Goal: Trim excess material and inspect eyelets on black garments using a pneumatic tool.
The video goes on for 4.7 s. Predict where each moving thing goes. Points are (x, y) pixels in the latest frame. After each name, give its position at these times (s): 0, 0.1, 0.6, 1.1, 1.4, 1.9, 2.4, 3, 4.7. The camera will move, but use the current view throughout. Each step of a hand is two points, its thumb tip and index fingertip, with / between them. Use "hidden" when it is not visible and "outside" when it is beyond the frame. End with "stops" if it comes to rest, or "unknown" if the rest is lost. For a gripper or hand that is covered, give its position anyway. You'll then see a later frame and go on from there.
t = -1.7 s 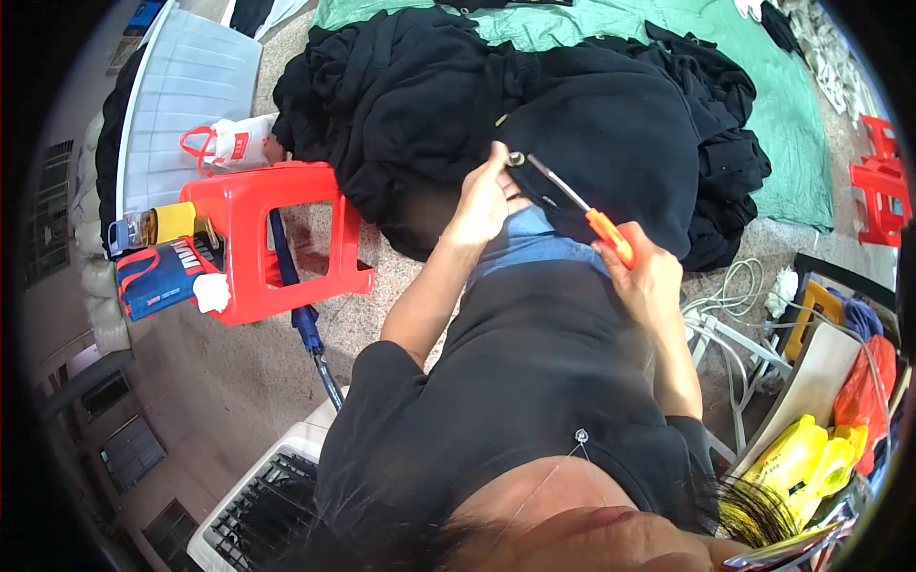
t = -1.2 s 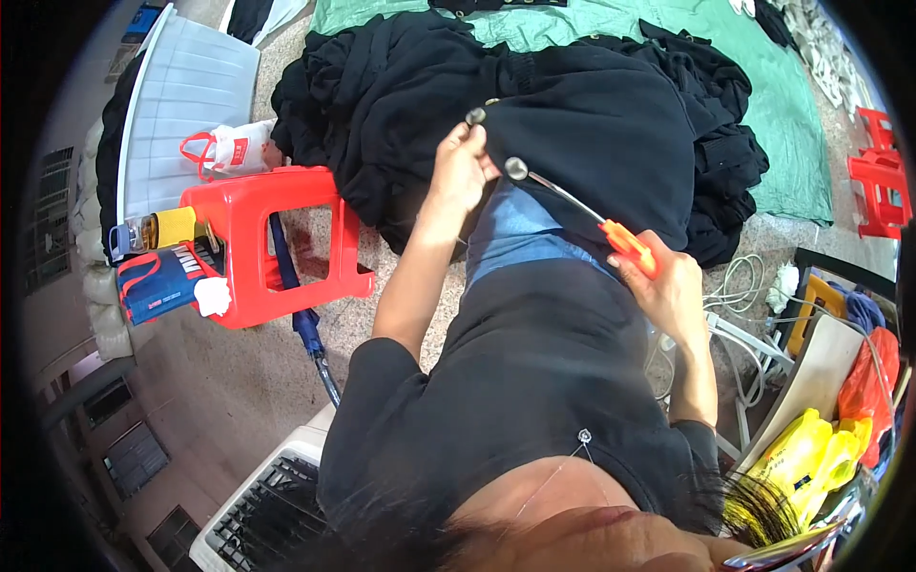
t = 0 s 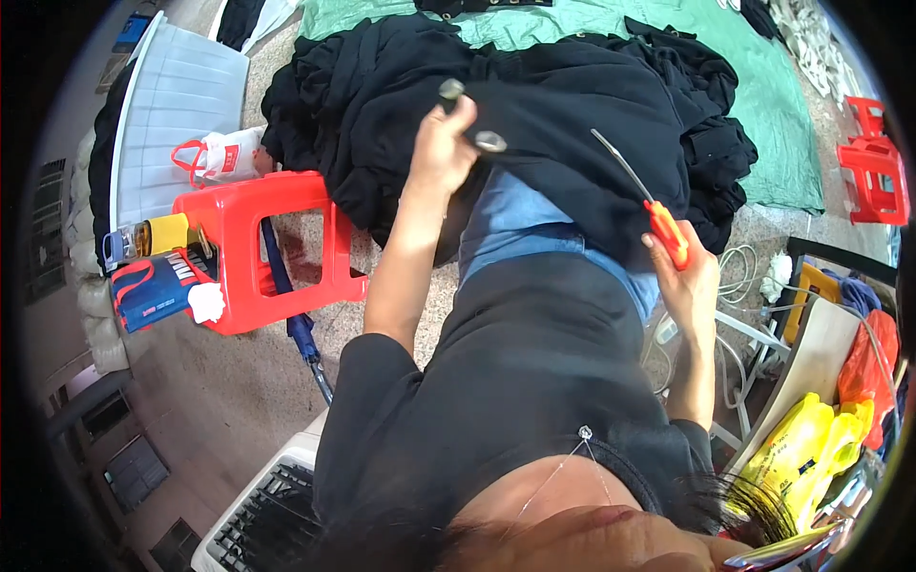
orange air blow gun: (666, 230) (659, 231) (607, 240) (608, 212) (637, 219) (630, 232) (580, 256) (598, 277) (727, 172)
black buttoned cardigan: (565, 129) (554, 120) (562, 125) (554, 118) (566, 122) (557, 134) (553, 134) (550, 140) outside
left hand: (462, 97)/(479, 95) (449, 93)/(466, 83) (449, 131)/(469, 126) (450, 126)/(481, 128) (466, 141)/(472, 147) (472, 185)/(479, 183) (450, 167)/(464, 176) (475, 204)/(483, 202) outside
right hand: (645, 239)/(662, 233) (640, 239)/(658, 233) (594, 255)/(617, 242) (593, 223)/(613, 214) (619, 229)/(640, 223) (613, 243)/(632, 232) (572, 270)/(599, 264) (605, 291)/(620, 278) (720, 176)/(737, 171)

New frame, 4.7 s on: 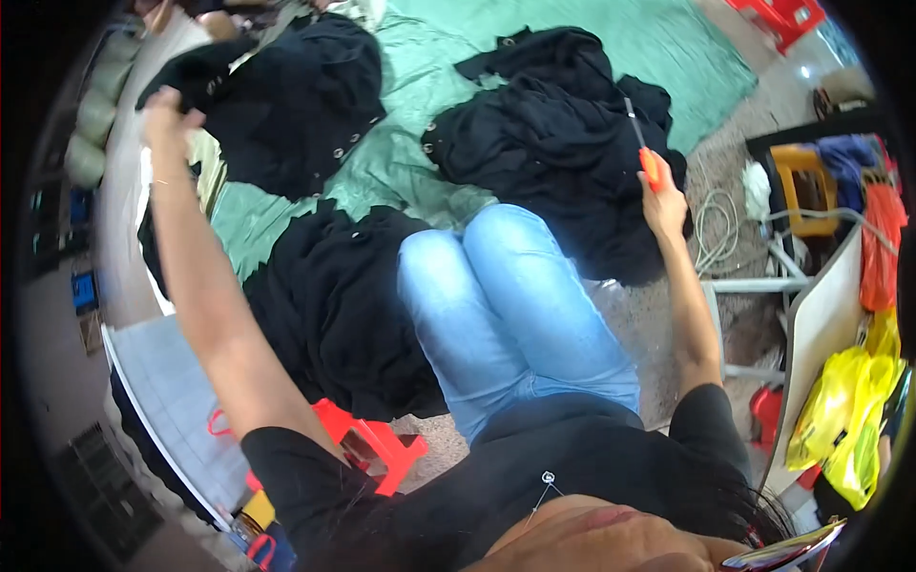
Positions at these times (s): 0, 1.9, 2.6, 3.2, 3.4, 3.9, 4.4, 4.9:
orange air blow gun: (648, 166) (614, 129) hidden hidden hidden (675, 375) (640, 313) (635, 308)
black buttoned cardigan: (286, 103) (294, 156) stops
black buttoned cardigan: (537, 143) (509, 219) (593, 131) (620, 208) (631, 351) (487, 351) (500, 325) (518, 321)
left hand: (183, 89)/(182, 87) (525, 153)/(519, 142) (500, 148)/(491, 115) (139, 172)/(124, 153) (377, 434)/(397, 453) (514, 451)/(512, 424) (506, 427)/(494, 408) (542, 396)/(541, 381)
right hand: (644, 177)/(658, 155) (559, 191)/(565, 108) unknown

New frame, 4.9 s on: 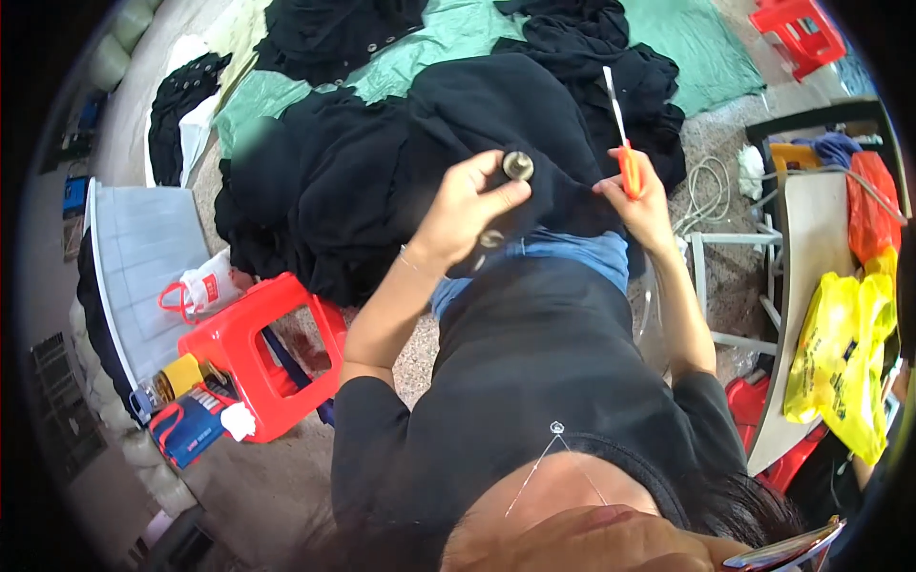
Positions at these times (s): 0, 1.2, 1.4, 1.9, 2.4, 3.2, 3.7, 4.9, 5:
orange air blow gun: (630, 169) (774, 279) (791, 259) (834, 130) hidden (567, 220) (540, 203) (480, 186) (476, 187)
black buttoned cardigan: (515, 143) (533, 135) (538, 126) (544, 46) outside (526, 146) (519, 147) (496, 147) (493, 148)
left hand: (532, 195)/(533, 179) (636, 247)/(672, 236) (651, 228)/(670, 221) unknown
right hand: (600, 185)/(608, 155) (732, 277)/(739, 237) (729, 241)/(757, 199) unknown

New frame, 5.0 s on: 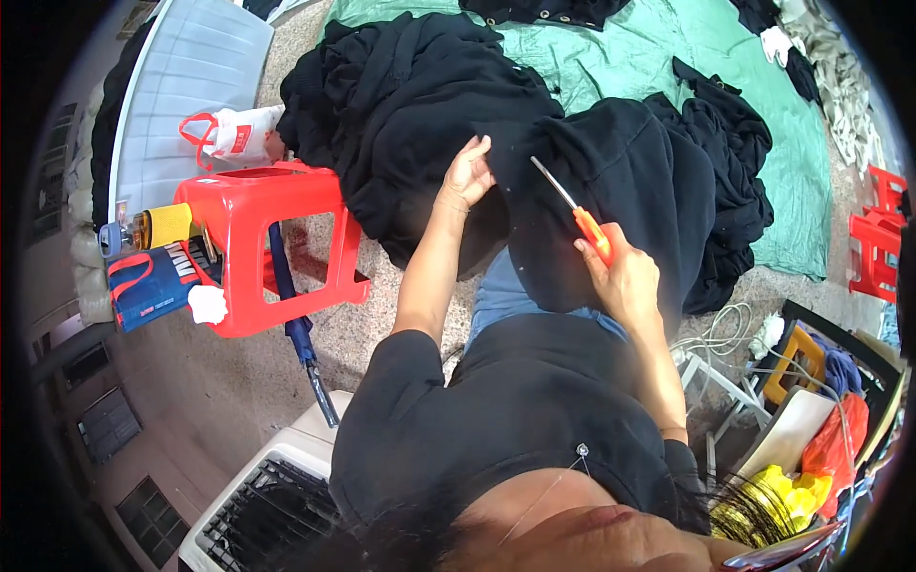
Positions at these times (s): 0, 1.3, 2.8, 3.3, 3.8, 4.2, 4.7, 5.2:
orange air blow gun: (593, 233) (589, 270) (676, 310) (781, 332) (735, 312) (710, 328) (601, 294) (608, 281)
black buttoned cardigan: (608, 193) (610, 202) (617, 222) (639, 203) (656, 198) (669, 219) (620, 205) (618, 203)
left hand: (489, 136)/(497, 135) (477, 146)/(499, 159) (550, 250)/(548, 254) (199, 1)/outside (591, 254)/(591, 258) (529, 155)/(543, 169) (473, 147)/(482, 148) (481, 157)/(480, 169)
right hand: (579, 244)/(603, 241) (578, 278)/(605, 277) (651, 308)/(660, 296) (771, 318)/(785, 299) (723, 304)/(725, 304) (690, 320)/(694, 316) (579, 298)/(600, 292) (587, 287)/(604, 275)

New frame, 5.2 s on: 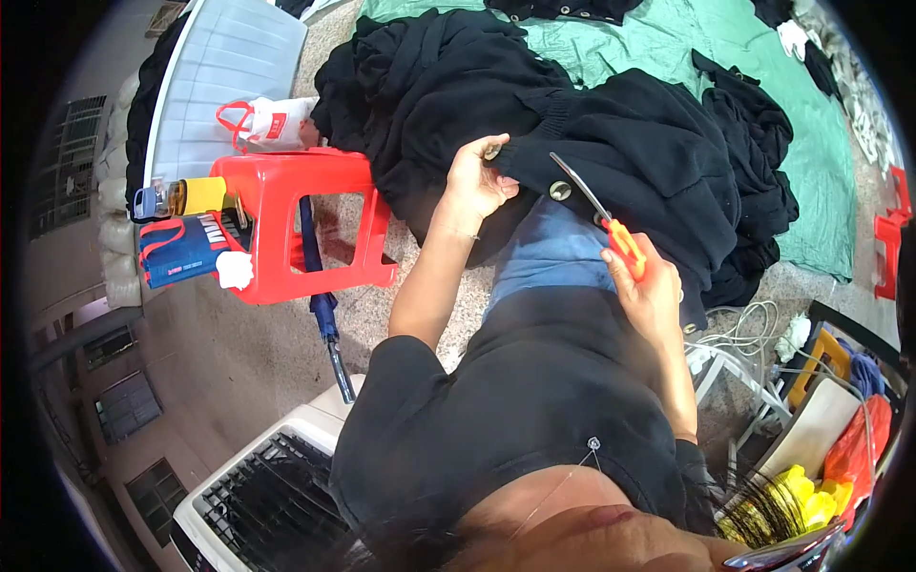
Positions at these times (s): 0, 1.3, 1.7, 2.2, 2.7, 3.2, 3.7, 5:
orange air blow gun: (624, 245) (623, 179) stops
black buttoned cardigan: (630, 164) (610, 143) (604, 161) (604, 161) (604, 161) (630, 154) (635, 150) (631, 164)
small thread snips: (240, 214) (240, 214) (240, 214) (215, 237) (587, 226) (552, 155) (551, 128) (534, 212)
left hand: (503, 133)/(502, 144) (492, 184)/(492, 177) (301, 224)/(305, 224) (243, 211)/(233, 229) (567, 257)/(565, 242) (521, 175)/(528, 161) (525, 182)/(524, 181) (520, 190)/(523, 194)
right hand: (605, 255)/(622, 246) (563, 159)/(542, 133) (572, 198)/(559, 181) (566, 209)/(556, 192) (564, 231)/(544, 222) (555, 154)/(533, 136) (537, 139)/(533, 130) (535, 221)/(551, 220)

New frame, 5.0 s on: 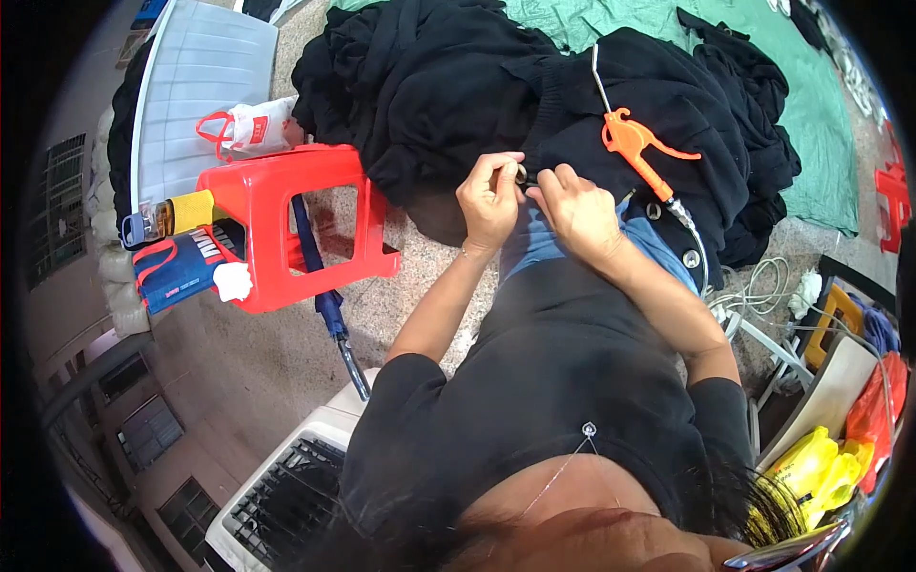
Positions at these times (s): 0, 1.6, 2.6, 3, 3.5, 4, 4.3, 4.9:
orange air blow gun: (630, 140) (630, 140) (630, 140) (639, 149) (764, 186) (703, 274) (655, 252) (698, 246)
black buttoned cardigan: (630, 122) (614, 121) (624, 135) (624, 135) (624, 135) (660, 132) (654, 139) (657, 129)
small thread snips: (531, 183) (536, 188) (434, 201) (216, 244) hidden hidden hidden hidden
left hand: (514, 162)/(517, 165) (525, 194)/(522, 192) (433, 197)/(463, 195) (233, 239)/(218, 239) (237, 187)/(228, 190) (565, 152)/(562, 158) (532, 117)/(542, 123) (611, 162)/(608, 166)
right hand: (534, 193)/(550, 189) (541, 198)/(551, 189) (499, 239)/(482, 185) (656, 183)/(654, 124) (741, 187)/(738, 171) (684, 281)/(699, 265) (637, 259)/(658, 250) (676, 246)/(690, 239)

